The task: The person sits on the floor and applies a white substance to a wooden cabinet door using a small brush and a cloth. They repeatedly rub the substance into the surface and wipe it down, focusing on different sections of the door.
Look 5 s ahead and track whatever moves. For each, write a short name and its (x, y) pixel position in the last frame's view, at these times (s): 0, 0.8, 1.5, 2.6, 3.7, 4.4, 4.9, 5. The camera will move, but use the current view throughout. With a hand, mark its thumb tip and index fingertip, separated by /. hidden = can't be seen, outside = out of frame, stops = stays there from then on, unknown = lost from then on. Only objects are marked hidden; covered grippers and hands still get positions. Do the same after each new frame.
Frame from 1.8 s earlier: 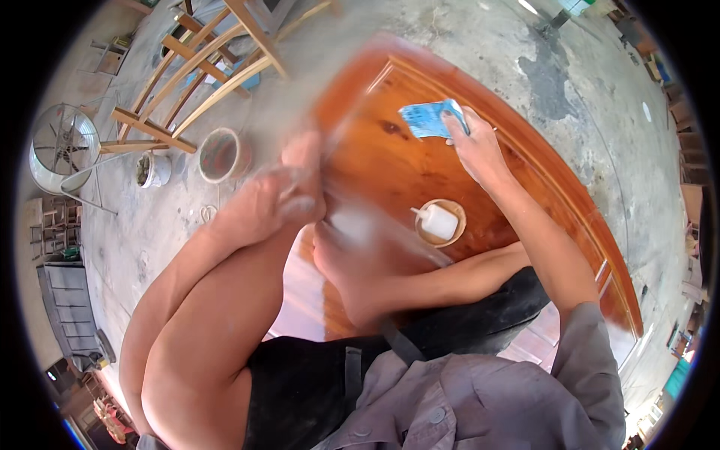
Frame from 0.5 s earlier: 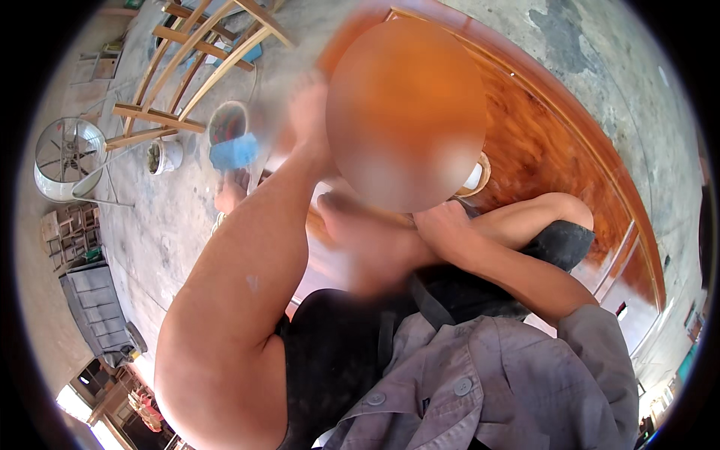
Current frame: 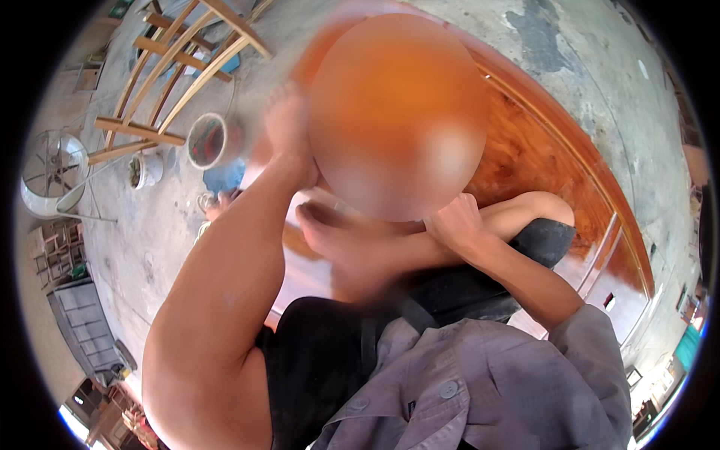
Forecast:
small wooden-handled scraper: hidden hidden hidden hidden (349, 212) (345, 215) (378, 221) hidden
left hand: (316, 115)/(297, 92) (316, 116)/(309, 107) (306, 135)/(289, 122) (318, 133)/(295, 109) (300, 149)/(279, 108) (305, 147)/(279, 101) (307, 155)/(278, 106) (304, 153)/(277, 107)
right hand: (422, 206)/(425, 201) (383, 216)/(381, 202) (372, 235)/(368, 211) (374, 237)/(373, 228) (371, 226)/(345, 207) (366, 251)/(314, 211) (398, 226)/(369, 218) (391, 227)/(368, 220)

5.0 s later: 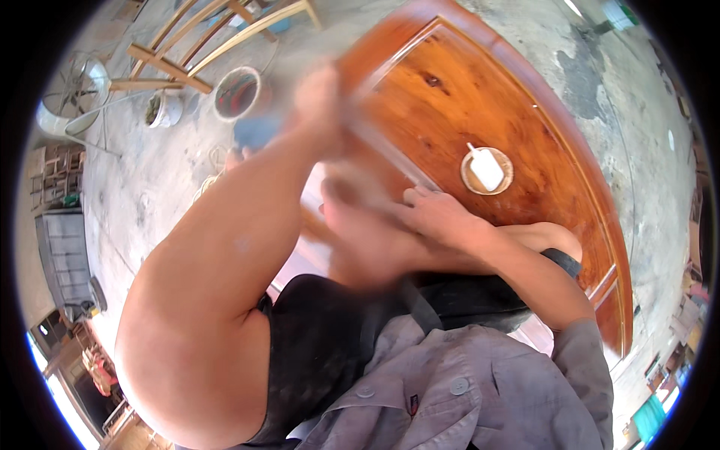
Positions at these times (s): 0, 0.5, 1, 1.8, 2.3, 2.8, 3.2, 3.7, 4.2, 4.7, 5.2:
left hand: (343, 128)/(328, 76) (355, 114)/(338, 76) (350, 109)/(341, 81) (342, 130)/(330, 79) (346, 116)/(336, 79) (333, 117)/(324, 71) (335, 126)/(325, 69) (336, 126)/(325, 72) (337, 129)/(325, 75) (345, 135)/(332, 75) (338, 129)/(324, 74)
right hand: (414, 221)/(392, 210) (397, 216)/(387, 203) (394, 210)/(388, 198) (441, 205)/(429, 178) (452, 213)/(428, 189) stops

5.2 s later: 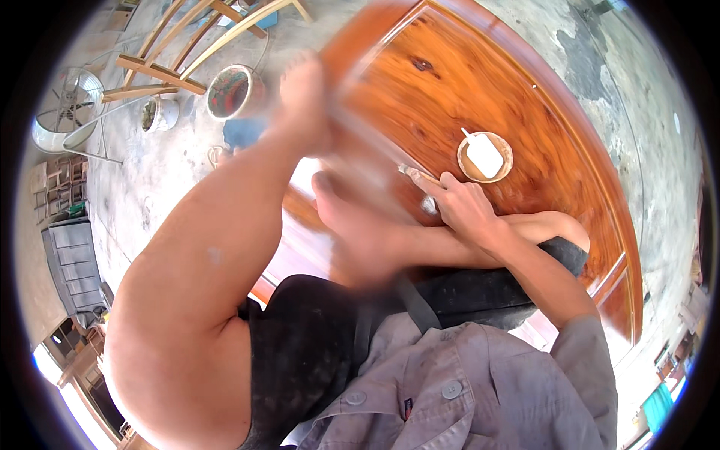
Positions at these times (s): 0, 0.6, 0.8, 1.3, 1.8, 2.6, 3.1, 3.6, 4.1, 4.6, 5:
small wooden-handled scraper: (416, 177) (418, 182) (425, 184) (422, 185) (425, 185) (422, 181) (421, 180) (417, 176) (416, 172) (387, 101) (366, 88)
left hand: (326, 120)/(308, 64) (325, 115)/(308, 64) (323, 122)/(306, 67) (324, 123)/(311, 64) (322, 121)/(310, 65) (330, 124)/(310, 68) (326, 120)/(310, 67) (332, 124)/(313, 69) (334, 112)/(313, 70) (318, 77)/(320, 66) (316, 82)/(317, 67)
right hand: (448, 204)/(421, 177) (449, 206)/(423, 180) (449, 200)/(419, 177) (447, 195)/(416, 175) (452, 205)/(425, 180) (449, 196)/(420, 176) (446, 196)/(416, 174) (444, 196)/(416, 173) (442, 193)/(419, 170) (400, 125)/(393, 96) (372, 110)/(372, 80)

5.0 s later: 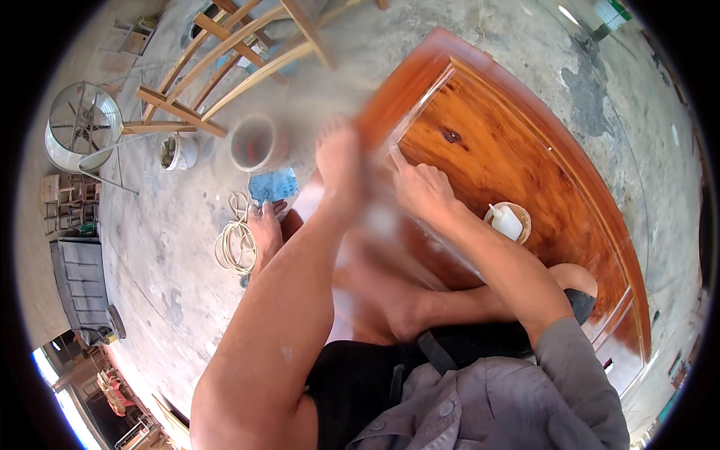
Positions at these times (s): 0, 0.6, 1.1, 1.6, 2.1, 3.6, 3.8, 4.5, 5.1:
blue sandpaper sheet: (272, 184) (361, 211) (427, 233) (431, 259) hidden (411, 158) (408, 171) (424, 150) (408, 157)
small wooden-handled scraper: (397, 157) (434, 204) (448, 207) (442, 222) hidden (444, 229) (449, 228) (456, 232) (462, 222)
left hand: (349, 150)/(350, 134) (366, 175)/(356, 153) (403, 205)/(402, 196) (427, 262)/(431, 221) (400, 194)/(400, 158) (397, 186)/(399, 151) (398, 184)/(399, 151) (410, 172)/(407, 138) (400, 178)/(387, 157)
right hand: (403, 181)/(402, 149) (417, 228)/(413, 221) (438, 229)/(447, 237) (439, 241)/(442, 252) (447, 247)/(440, 241) (445, 247)/(438, 257) (445, 249)/(440, 257) (452, 242)/(445, 252) (456, 240)/(448, 251)

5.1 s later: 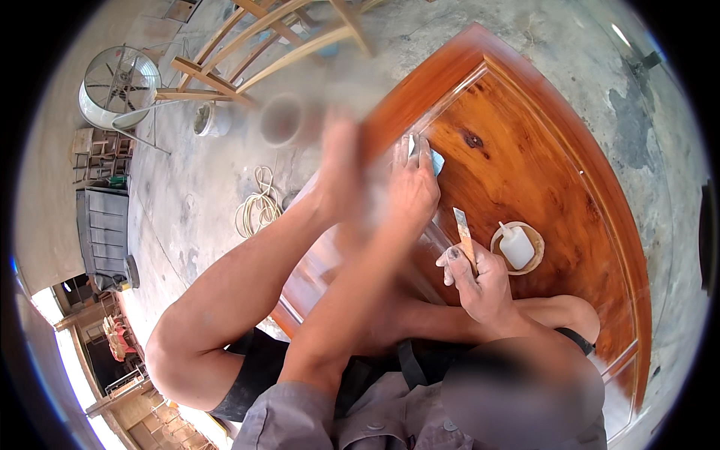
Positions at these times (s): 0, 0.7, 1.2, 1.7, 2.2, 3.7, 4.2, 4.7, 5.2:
blue sandpaper sheet: (429, 157) (418, 185) (425, 171) (428, 155) hidden (433, 185) stops
small wooden-handled scraper: (465, 237) (460, 245) (464, 256) (468, 246) hidden (496, 168) (495, 166) (488, 156) (483, 150)
left hand: (417, 178)/(408, 154) (425, 191)/(415, 153) (425, 198)/(418, 163) (430, 180)/(422, 147) (445, 222)/(453, 191) (433, 197)/(430, 158) stops
right hand: (453, 255)/(444, 265) (450, 259)/(444, 268) (451, 269)/(445, 276) (455, 264)/(448, 274) (510, 229)/(507, 215) (507, 189)/(495, 166) (510, 188)/(494, 161) (508, 184)/(490, 156) (504, 180)/(486, 152)

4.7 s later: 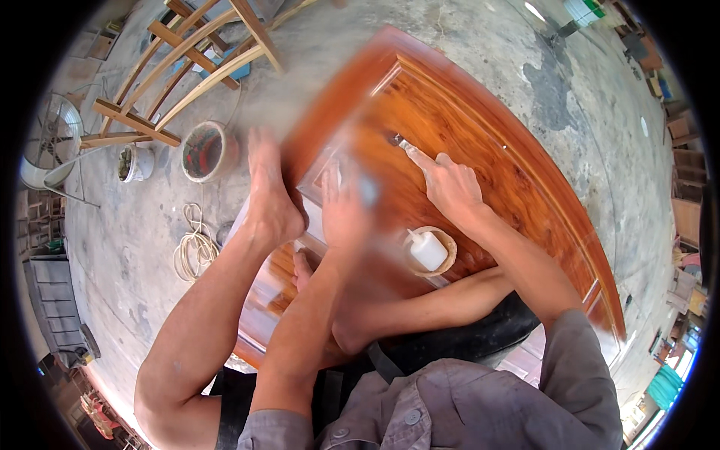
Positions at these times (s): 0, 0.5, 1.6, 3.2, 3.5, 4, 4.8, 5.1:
small wooden-handled scraper: (411, 148) (405, 143) (407, 158) (402, 146) (410, 141) (418, 155) (390, 139) (394, 141)
right hand: (435, 171)/(413, 148) (430, 168)/(409, 145) (426, 172)/(404, 148) (426, 164)/(404, 140) (435, 162)/(413, 139) (440, 173)/(417, 152) (415, 162)/(393, 141) (412, 162)/(386, 133)

